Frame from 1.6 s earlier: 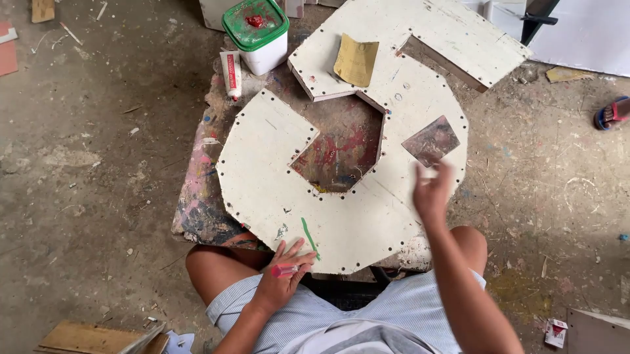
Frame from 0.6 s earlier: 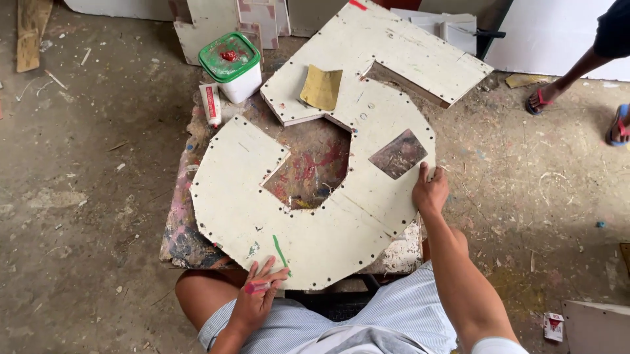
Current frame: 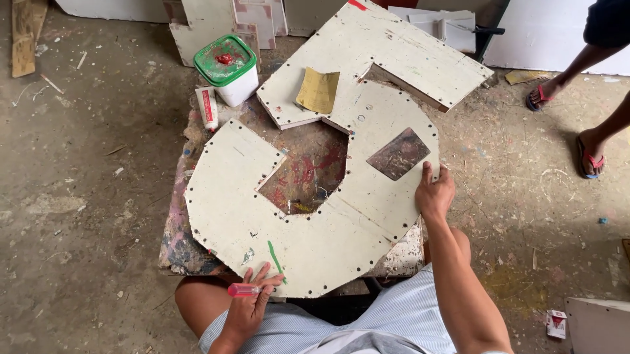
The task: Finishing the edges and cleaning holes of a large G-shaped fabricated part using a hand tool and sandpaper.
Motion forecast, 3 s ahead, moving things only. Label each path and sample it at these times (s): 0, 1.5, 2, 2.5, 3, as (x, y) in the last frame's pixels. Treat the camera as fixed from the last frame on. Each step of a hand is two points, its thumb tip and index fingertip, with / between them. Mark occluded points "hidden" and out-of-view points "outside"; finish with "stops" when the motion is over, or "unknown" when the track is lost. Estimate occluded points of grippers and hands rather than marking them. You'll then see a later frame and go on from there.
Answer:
large white G-shaped panel: (363, 140) (359, 156) (357, 159) (361, 151) (359, 145)
right hand: (428, 161)/(433, 169) (460, 98)/(470, 100) (454, 109)/(463, 111) (436, 187)/(426, 199) (407, 212)/(404, 230)

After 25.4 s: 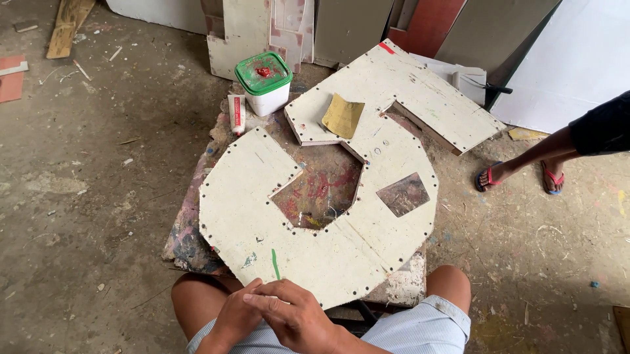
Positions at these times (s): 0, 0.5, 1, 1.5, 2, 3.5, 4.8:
red-handled screwdriver: hidden hidden (300, 240) (325, 241) stops
dark rectangular scraper sheet: (403, 195) (403, 195) (403, 195) (403, 195) (403, 195) (272, 286) (301, 321)
left hand: (265, 298)/(261, 299) (264, 305)/(263, 301) (278, 295)/(268, 302) (279, 295)/(270, 299) (270, 281)/(255, 292) (254, 294)/(242, 312) (257, 303)/(256, 315)
right hand: (258, 311)/(244, 297) (256, 316)/(244, 292) (301, 247)/(296, 226) (337, 233)/(336, 213) (405, 203)/(442, 189) (273, 296)/(264, 277) (284, 298)/(290, 285)

